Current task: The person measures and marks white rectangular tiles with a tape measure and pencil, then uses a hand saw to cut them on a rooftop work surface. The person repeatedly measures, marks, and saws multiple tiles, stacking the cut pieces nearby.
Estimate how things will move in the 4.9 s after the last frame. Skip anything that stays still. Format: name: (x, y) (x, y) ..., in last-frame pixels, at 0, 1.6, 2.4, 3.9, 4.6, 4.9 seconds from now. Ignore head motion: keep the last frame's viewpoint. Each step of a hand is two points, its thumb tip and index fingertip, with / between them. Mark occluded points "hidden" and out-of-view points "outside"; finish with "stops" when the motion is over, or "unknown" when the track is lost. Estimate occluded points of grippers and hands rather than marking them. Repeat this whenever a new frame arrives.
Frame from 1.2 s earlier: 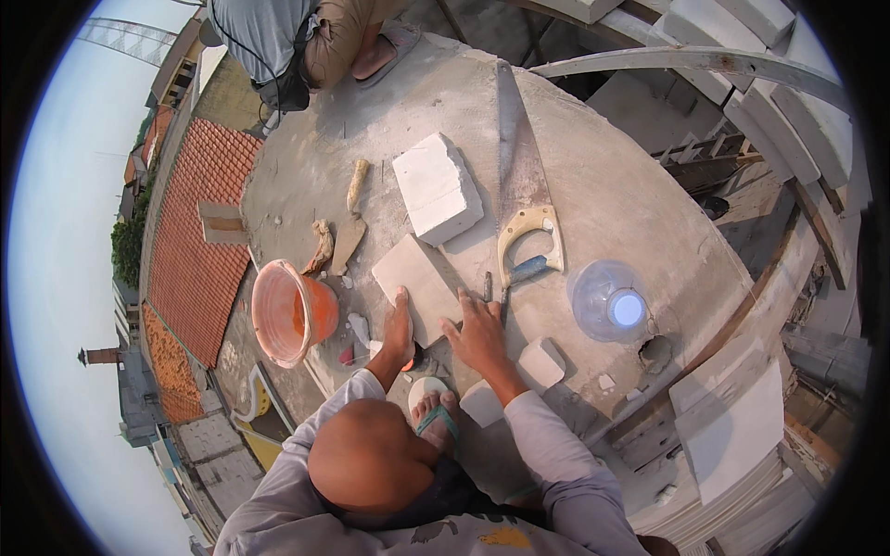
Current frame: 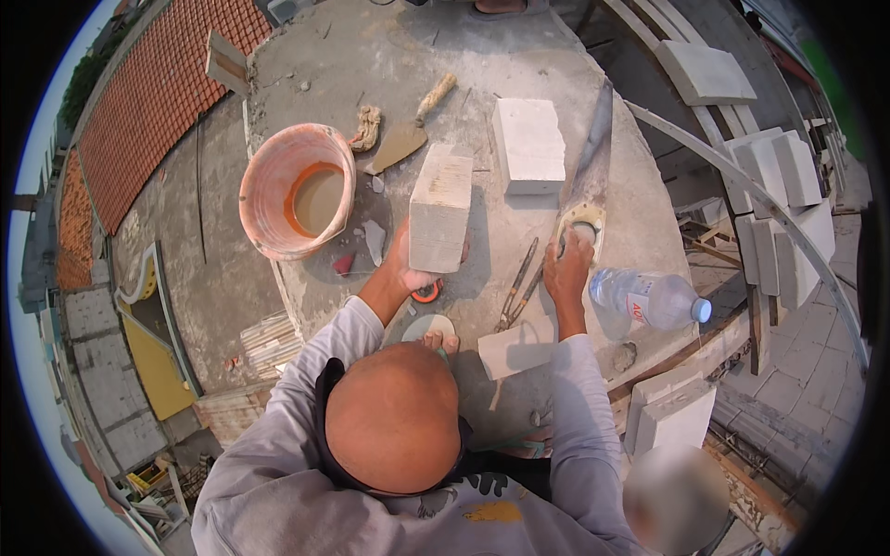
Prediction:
grey-beige concrete block: (439, 211) (442, 209) (461, 205) (445, 206) (452, 207) (449, 193)
left hand: (424, 209)/(454, 212) (444, 217)/(395, 192) (469, 231)/(422, 186) (445, 221)/(407, 182) (451, 223)/(411, 184) (434, 195)/(415, 173)
right hand: (549, 241)/(564, 221) (535, 265)/(556, 228) (531, 259)/(553, 224) (532, 259)/(553, 223) (526, 260)/(549, 224) (521, 259)/(544, 227)

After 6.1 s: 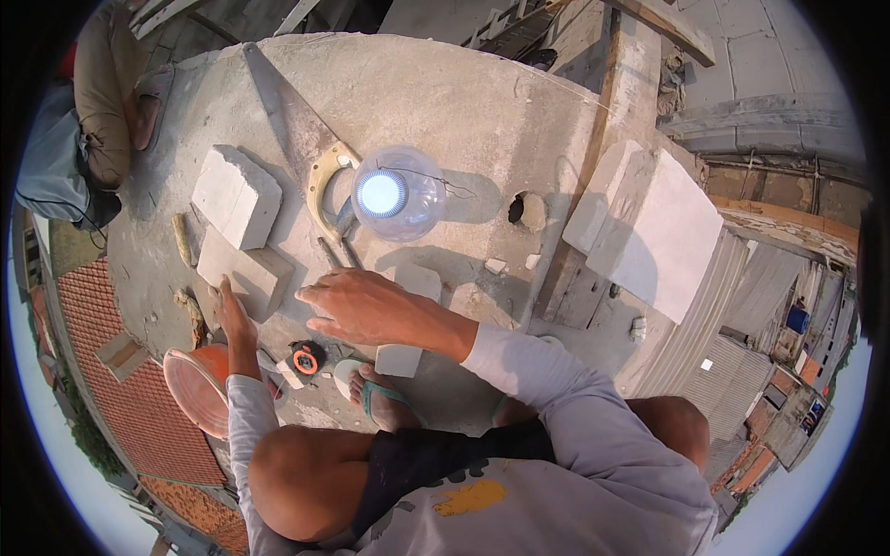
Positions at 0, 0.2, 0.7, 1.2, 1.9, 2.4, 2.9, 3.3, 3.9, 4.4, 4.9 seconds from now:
white block with chipped edge: (236, 196) (236, 196) (236, 196) (236, 196) (236, 196) (236, 196) (236, 196) (236, 196) (236, 196) (254, 186) (259, 168)
left hand: (223, 276)/(212, 277) (212, 238)/(191, 237) (242, 161)/(212, 155) (253, 185)/(221, 174) (257, 204)/(224, 187) (262, 214)/(227, 199) (265, 223)/(228, 205) (266, 220)/(229, 205) (270, 195)/(231, 177) (232, 191)/(218, 199) (229, 153)/(212, 156)
right hand: (317, 331)/(307, 297) (321, 488)/(274, 436) (481, 77)/(497, 58) (472, 98)/(498, 70) (482, 127)/(507, 93) (485, 129)/(509, 89) (487, 131)/(511, 94) (486, 126)/(515, 97) (483, 99)/(503, 67) (487, 87)/(509, 60) (497, 92)/(513, 81)

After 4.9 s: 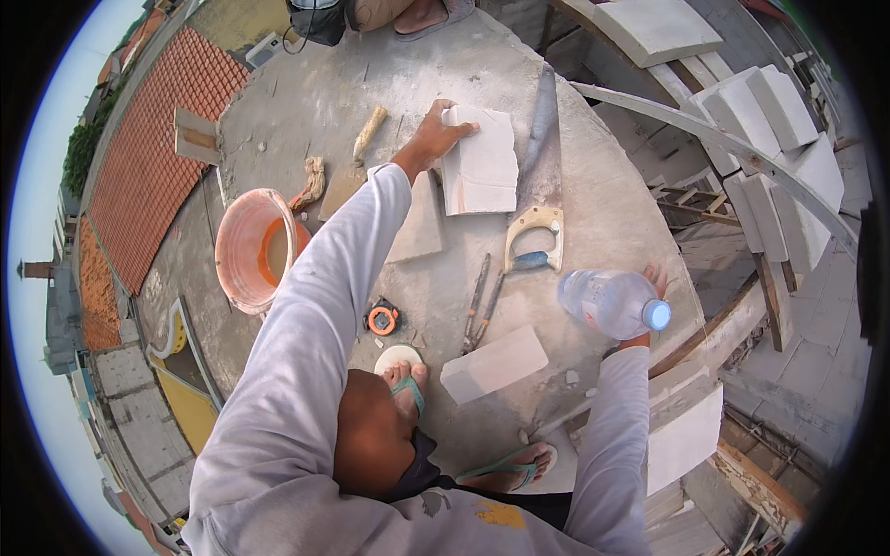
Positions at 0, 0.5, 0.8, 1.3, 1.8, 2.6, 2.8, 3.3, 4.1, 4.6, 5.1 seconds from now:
white block with chipped edge: (480, 161) (473, 182) (460, 195) (469, 200) (468, 199) (459, 188) (438, 184) (416, 172) (423, 169) (421, 168) (412, 172)
narrow white block piece: (494, 364) (494, 364) (494, 364) (494, 364) (494, 364) (485, 362) (486, 364) (484, 371) (471, 352) (486, 354) (497, 369)
left hand: (476, 128)/(448, 109) (465, 177)/(435, 134) (449, 199)/(417, 146) (458, 219)/(432, 159) (462, 209)/(428, 160) (451, 187)/(413, 156) (416, 168)/(387, 160) (382, 159)/(374, 161) (396, 160)/(372, 162) (386, 164)/(376, 165) (365, 172)/(362, 166)
right hand: (647, 263)/(657, 261) (629, 296)/(636, 283) (600, 305)/(611, 290) (557, 316)/(566, 305) (551, 315)/(557, 304) (527, 314)/(526, 311) (525, 316)/(526, 310) (511, 330)/(516, 317) (476, 346)/(505, 303) (511, 336)/(529, 321) (510, 340)/(527, 327)

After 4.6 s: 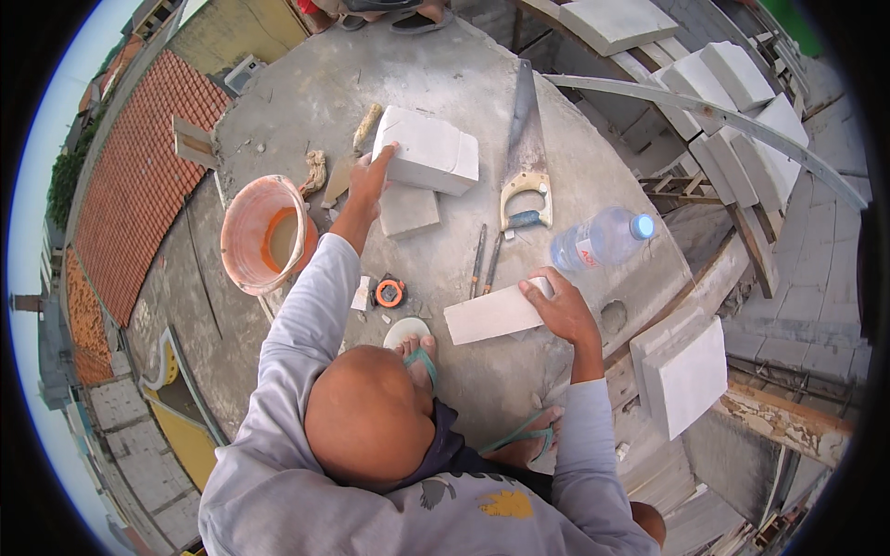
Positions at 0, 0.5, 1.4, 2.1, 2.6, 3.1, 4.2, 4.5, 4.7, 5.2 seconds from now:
white block with chipped edge: (426, 150) (417, 156) (415, 162) (394, 166) (394, 177) (391, 184) (380, 185) (381, 189) (376, 191) (363, 191)
narrow white block piece: (498, 311) (507, 335) stops
hand saw with cream handle: (526, 153) (526, 153) (526, 153) (526, 153) (529, 158) (533, 170) (449, 186) (448, 196) (443, 179) (458, 197)
left hand: (395, 145)/(383, 152) (374, 157)/(369, 154) (375, 142)/(376, 148) (392, 207)/(380, 145) (403, 184)/(356, 158) (398, 137)/(368, 131) (385, 130)/(361, 133) (384, 129)/(358, 134) (383, 130)/(355, 135) (375, 128)/(348, 131)
right hand: (520, 288)/(534, 279) (517, 302)/(532, 292) (445, 187)/(471, 157) (502, 222)/(519, 198) (504, 223)/(519, 192) (527, 239)/(544, 211) (457, 268)/(475, 233) (452, 286)/(466, 248) (456, 256)/(467, 223) (451, 266)/(461, 231)

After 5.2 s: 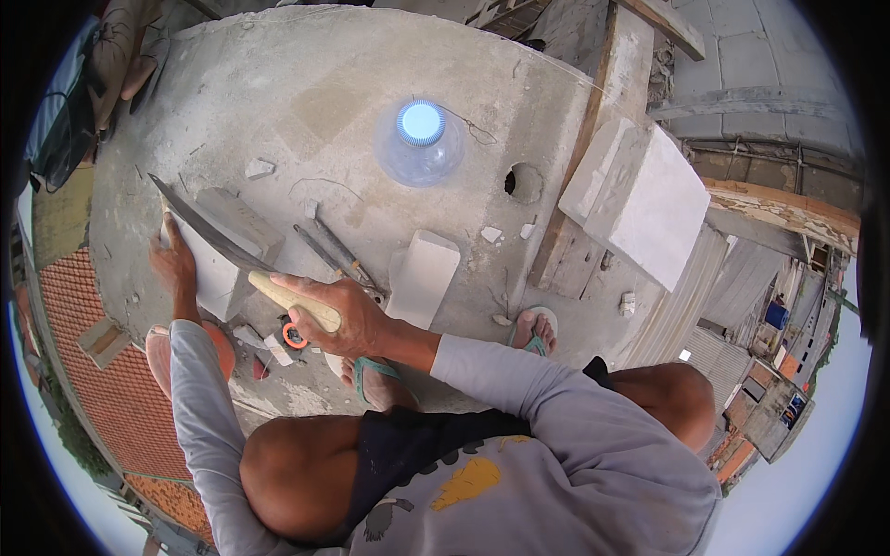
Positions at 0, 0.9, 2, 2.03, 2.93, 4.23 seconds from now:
hand saw with cream handle: (232, 252) (214, 249) (236, 255) (235, 250) (289, 169) (309, 156)
left hand: (169, 215)/(161, 231) (172, 211)/(165, 230) (172, 212)/(160, 227) (173, 212)/(161, 226) (173, 217)/(159, 228) (218, 283)/(216, 271)
right hand: (288, 309)/(271, 267) (289, 288)/(274, 253) (304, 309)/(291, 272) (304, 308)/(292, 272) (334, 247)/(306, 229) (338, 296)/(323, 274)

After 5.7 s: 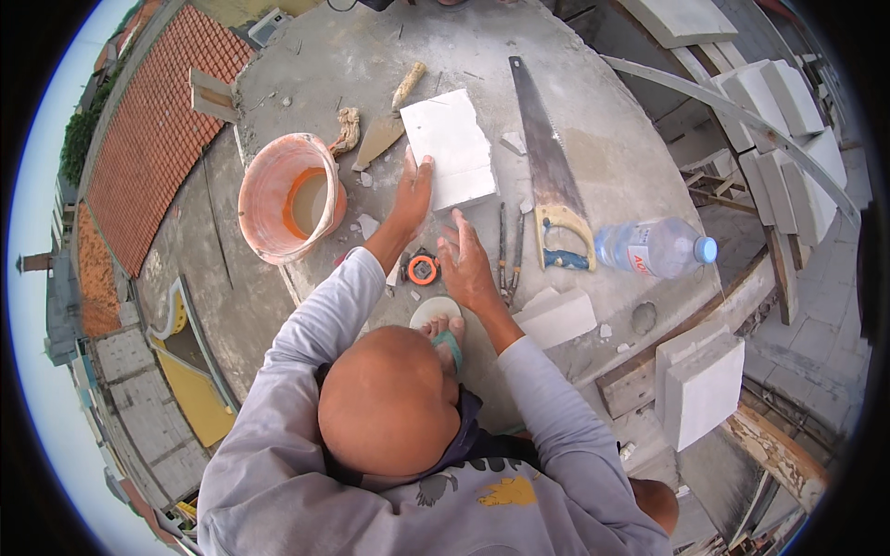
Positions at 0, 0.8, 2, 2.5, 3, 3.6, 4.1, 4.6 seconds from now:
orange and black tape measure: (421, 268) (435, 264) (426, 257) (415, 247) (379, 183) (380, 127) (384, 123) (390, 154)
left hand: (427, 158)/(418, 143) (431, 281)/(430, 244) (431, 257)/(413, 210) (423, 250)/(416, 203) (391, 180)/(391, 178) (397, 124)/(397, 131) (403, 123)/(403, 128) (407, 151)/(408, 152)
right hand: (442, 242)/(457, 210) (425, 275)/(443, 235) (454, 250)/(460, 204) (433, 237)/(434, 219) (463, 158)/(473, 156) (461, 108)/(462, 100) (464, 110)/(465, 102) (474, 140)/(473, 134)

